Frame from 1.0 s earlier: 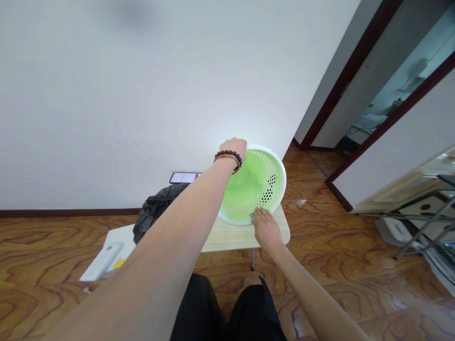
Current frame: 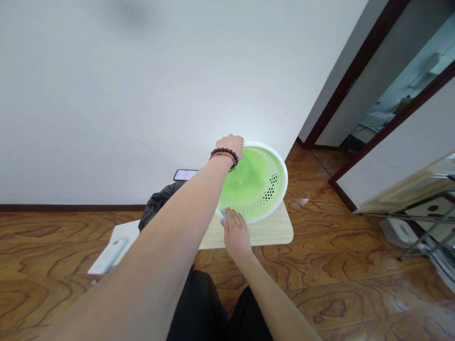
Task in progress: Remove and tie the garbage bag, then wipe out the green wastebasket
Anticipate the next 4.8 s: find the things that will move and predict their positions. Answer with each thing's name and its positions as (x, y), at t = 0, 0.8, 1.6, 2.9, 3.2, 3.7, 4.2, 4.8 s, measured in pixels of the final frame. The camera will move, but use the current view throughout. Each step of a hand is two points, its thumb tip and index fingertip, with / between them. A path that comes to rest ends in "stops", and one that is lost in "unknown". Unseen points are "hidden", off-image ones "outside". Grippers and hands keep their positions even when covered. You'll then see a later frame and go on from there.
small gray wiping cloth: (223, 219) (227, 222) (229, 223) (224, 218) (240, 223) (224, 220) (240, 222) (246, 223)
right hand: (227, 222)/(226, 211) (231, 223)/(229, 212) (233, 224)/(230, 214) (230, 221)/(229, 211) (242, 226)/(239, 214) (227, 222)/(227, 210) (242, 223)/(240, 212) (247, 224)/(244, 214)

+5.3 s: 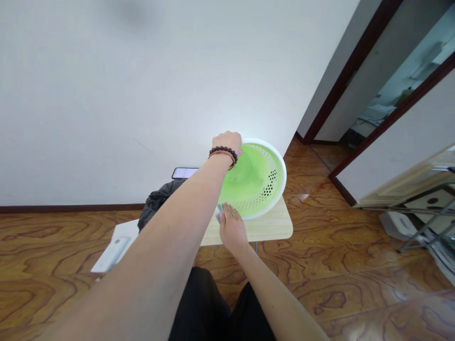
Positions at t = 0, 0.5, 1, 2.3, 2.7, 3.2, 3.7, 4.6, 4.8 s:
small gray wiping cloth: (218, 213) (240, 218) (237, 221) hidden hidden hidden hidden hidden hidden
left hand: (240, 150)/(237, 144) (240, 149)/(238, 145) (239, 149)/(238, 145) (232, 147)/(227, 138) (244, 146)/(240, 143) (238, 144)/(238, 138) (239, 145)/(239, 141) stops
right hand: (224, 215)/(223, 205) (242, 218)/(241, 209) (240, 224)/(237, 212) (242, 219)/(239, 211) (243, 218)/(239, 210) (255, 215)/(247, 207) (255, 220)/(247, 207) (252, 219)/(248, 208) (264, 213)/(260, 202)

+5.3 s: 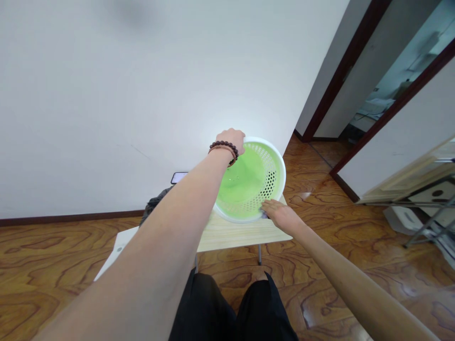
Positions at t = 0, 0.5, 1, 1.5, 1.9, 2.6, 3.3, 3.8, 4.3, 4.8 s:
small gray wiping cloth: (264, 214) (242, 224) (242, 221) (258, 213) (234, 224) (242, 220) (235, 222) (238, 223) (258, 218) (229, 220)
right hand: (267, 212)/(260, 208) (243, 225)/(240, 212) (246, 218)/(242, 211) (260, 213)/(256, 207) (239, 222)/(234, 215) (244, 220)/(244, 211) (243, 225)/(238, 213) (245, 223)/(242, 212) (264, 218)/(256, 211) (237, 222)/(230, 212)

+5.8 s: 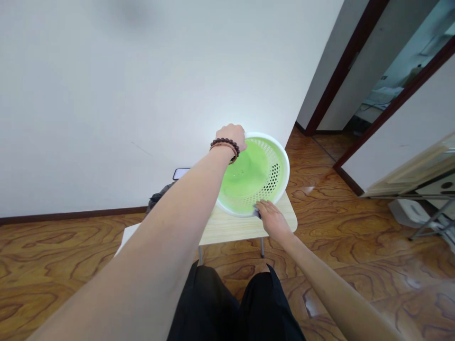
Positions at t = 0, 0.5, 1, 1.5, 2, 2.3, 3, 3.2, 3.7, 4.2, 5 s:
small gray wiping cloth: (257, 211) (243, 218) (226, 212) (249, 213) (253, 216) (252, 217) (267, 209) (255, 215) (239, 217) (260, 217) (265, 211)
left hand: (244, 146)/(240, 139) (241, 146)/(239, 139) (244, 146)/(240, 139) (245, 146)/(242, 139) (243, 146)/(239, 140) (244, 146)/(239, 139) (247, 146)/(244, 138) (247, 147)/(244, 139) (256, 146)/(248, 141) (232, 149)/(234, 127) (248, 142)/(246, 137)
right hand: (263, 214)/(254, 207) (252, 218)/(242, 209) (233, 213)/(228, 204) (253, 214)/(247, 206) (258, 217)/(250, 208) (256, 218)/(251, 206) (272, 211)/(265, 201) (256, 215)/(255, 204) (245, 215)/(240, 207) (263, 211)/(257, 208) (269, 209)/(263, 204)

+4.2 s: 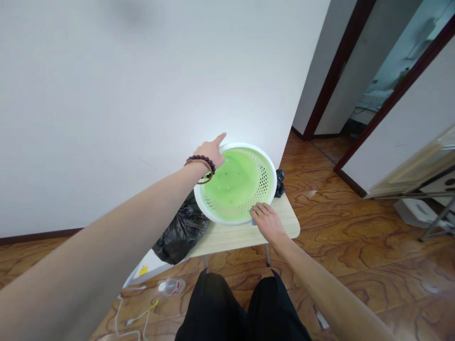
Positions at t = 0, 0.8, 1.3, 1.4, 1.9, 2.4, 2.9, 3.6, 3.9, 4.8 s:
green wastebasket with white rim: (235, 184) (242, 182) (242, 184) (243, 184) (241, 183) (242, 184) (244, 184) stops
small gray wiping cloth: (254, 222) (259, 216) (233, 222) (238, 225) (254, 220) (244, 224) (249, 223) (261, 217) (238, 223) (213, 211)
left hand: (223, 158)/(224, 138) (237, 151)/(236, 147) (233, 157)/(234, 153) (233, 157)/(234, 153) (234, 155)/(229, 153) (232, 154)/(229, 151) (233, 156)/(230, 152) stops
right hand: (257, 216)/(251, 213) (262, 214)/(257, 210) (233, 228)/(234, 213) (244, 225)/(239, 213) (256, 220)/(251, 211) (245, 224)/(243, 213) (254, 222)/(246, 213) (266, 216)/(256, 209) (241, 221)/(239, 211) (215, 211)/(214, 202)

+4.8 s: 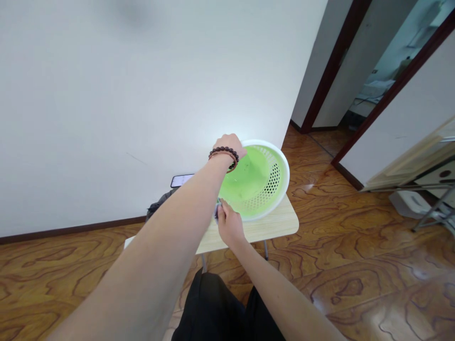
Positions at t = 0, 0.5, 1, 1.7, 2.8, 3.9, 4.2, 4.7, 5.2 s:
green wastebasket with white rim: (252, 180) (250, 180) (251, 179) (246, 180) (240, 178) (241, 180) stops
small gray wiping cloth: (218, 210) (252, 221) (242, 220) (247, 224) (246, 222) (250, 222) (232, 225) (251, 221) (211, 215)
left hand: (242, 151)/(235, 148) (240, 150)/(234, 146) (234, 152)/(225, 156) (239, 147)/(237, 136) (233, 148)/(228, 143) stops
right hand: (220, 210)/(218, 200) (257, 221)/(248, 213) (246, 222)/(241, 210) (254, 223)/(245, 214) (252, 220)/(243, 213) (253, 220)/(249, 209) (232, 226)/(235, 211) (254, 220)/(249, 212) (218, 216)/(215, 203)

